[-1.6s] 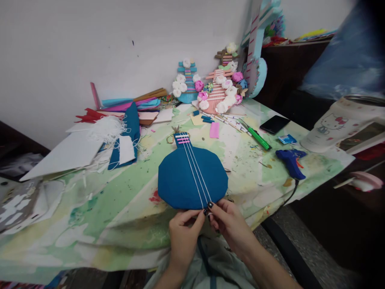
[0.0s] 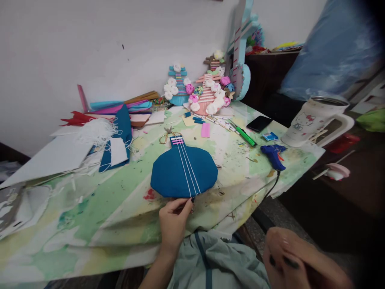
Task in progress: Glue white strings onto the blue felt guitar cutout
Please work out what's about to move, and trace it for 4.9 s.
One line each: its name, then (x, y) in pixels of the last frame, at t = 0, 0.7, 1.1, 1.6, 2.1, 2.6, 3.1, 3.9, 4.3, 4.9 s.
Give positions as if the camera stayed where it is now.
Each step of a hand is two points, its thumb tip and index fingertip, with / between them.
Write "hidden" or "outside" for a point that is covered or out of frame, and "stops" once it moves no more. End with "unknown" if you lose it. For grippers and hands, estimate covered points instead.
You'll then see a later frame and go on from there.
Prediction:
right hand: (272, 247)/(271, 239) (195, 199)/(196, 201) (200, 196)/(202, 201) (294, 240)/(285, 258) (201, 202)/(203, 216) (200, 199)/(202, 216) (238, 217)/(231, 211) (206, 192)/(202, 198) (236, 201)/(229, 212) (203, 194)/(197, 195)

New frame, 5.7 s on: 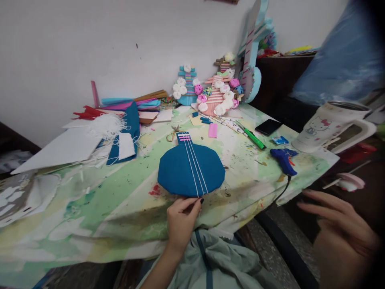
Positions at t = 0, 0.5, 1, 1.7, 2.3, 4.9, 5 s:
blue hot glue gun: (284, 159) (284, 159) (285, 155) (256, 206) (247, 206) (235, 210) (235, 211)

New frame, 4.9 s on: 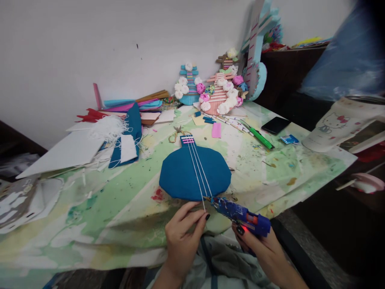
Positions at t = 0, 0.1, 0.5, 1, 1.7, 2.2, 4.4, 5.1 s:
blue hot glue gun: (242, 217) (243, 218) (243, 220) (243, 221) (250, 223) (253, 223) hidden hidden
left hand: (202, 213)/(207, 212) (202, 214)/(207, 213) (202, 213)/(207, 214) (202, 215)/(206, 214) (205, 214)/(211, 213) (205, 214)/(210, 214) (205, 214)/(208, 212) (202, 203)/(205, 207)
right hand: (240, 229)/(237, 219) (240, 230)/(237, 222) (240, 233)/(239, 232) (242, 234)/(240, 222) (248, 236)/(244, 226) (250, 238)/(245, 225) unknown

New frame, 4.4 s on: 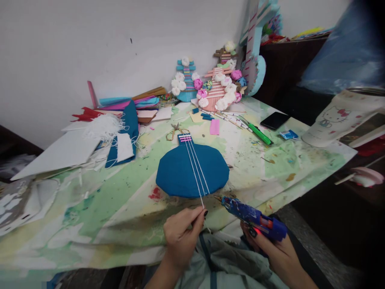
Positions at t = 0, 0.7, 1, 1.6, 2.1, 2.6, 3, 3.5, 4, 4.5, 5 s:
blue felt guitar cutout: (192, 169) (192, 169) (192, 170) (190, 168) (188, 166) (194, 147) (197, 163) (196, 153) (193, 157) stops
blue hot glue gun: hidden hidden (288, 215) (224, 185) (226, 184) (253, 181) (248, 165) (240, 142) (239, 139) (231, 145) (232, 145)
white string: (194, 172) (194, 171) (194, 171) (195, 171) (193, 168) (211, 157) (216, 146) (211, 134) (208, 139) stops
left hand: (202, 212)/(206, 210) (199, 201)/(203, 205) (199, 200)/(201, 207) (199, 197)/(200, 203) (196, 195)/(197, 196) (192, 164)/(198, 167) (205, 146)/(206, 151) (203, 134)/(203, 138) (200, 138)/(200, 141) stops

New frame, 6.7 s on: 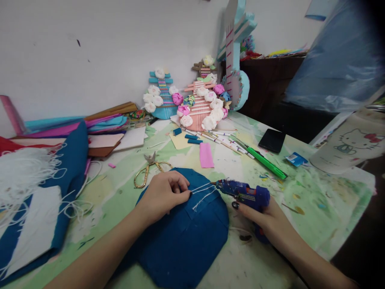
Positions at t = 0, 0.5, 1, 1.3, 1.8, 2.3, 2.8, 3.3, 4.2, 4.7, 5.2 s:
blue hot glue gun: (247, 194) (242, 192) (239, 194) (242, 195) (239, 196) (239, 195) (236, 197) (228, 202) (223, 203) (231, 202) (226, 202)
left hand: (189, 194)/(186, 197) (189, 195)/(185, 198) (189, 194)/(187, 196) (189, 194)/(187, 196) (191, 192)/(189, 194) (190, 194)/(188, 196) (186, 192)/(185, 195) (184, 190)/(183, 194) (182, 194)/(181, 199) stops
right hand: (235, 202)/(228, 194) (232, 200)/(229, 204) (231, 202)/(230, 207) (232, 203)/(228, 206) (231, 204)/(228, 207) (230, 203)/(229, 207) (228, 206)/(227, 211) (216, 211)/(213, 209) (212, 214)/(208, 213) (219, 212)/(214, 211) (215, 212)/(214, 214)

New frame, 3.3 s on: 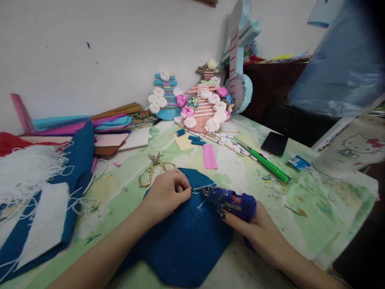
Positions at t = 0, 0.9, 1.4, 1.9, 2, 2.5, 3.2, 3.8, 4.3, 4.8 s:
blue hot glue gun: (232, 202) (228, 203) (235, 202) (231, 203) (233, 203) (229, 205) (227, 205) (229, 205) (246, 197) (238, 202)
left hand: (189, 190)/(188, 194) (186, 194)/(186, 198) (186, 193)/(187, 197) (185, 193)/(187, 196) (185, 193)/(187, 196) (185, 193)/(187, 196) (187, 194)/(196, 192) (193, 214)/(193, 199) (193, 220)/(192, 200) (194, 220)/(192, 201)
right hand: (221, 211)/(217, 208) (218, 213)/(213, 212) (223, 212)/(219, 211) (220, 212)/(219, 214) (220, 212)/(219, 215) (218, 214)/(221, 217) (217, 214)/(220, 215) (218, 214)/(217, 212) (233, 200)/(225, 193) (228, 209)/(233, 219)

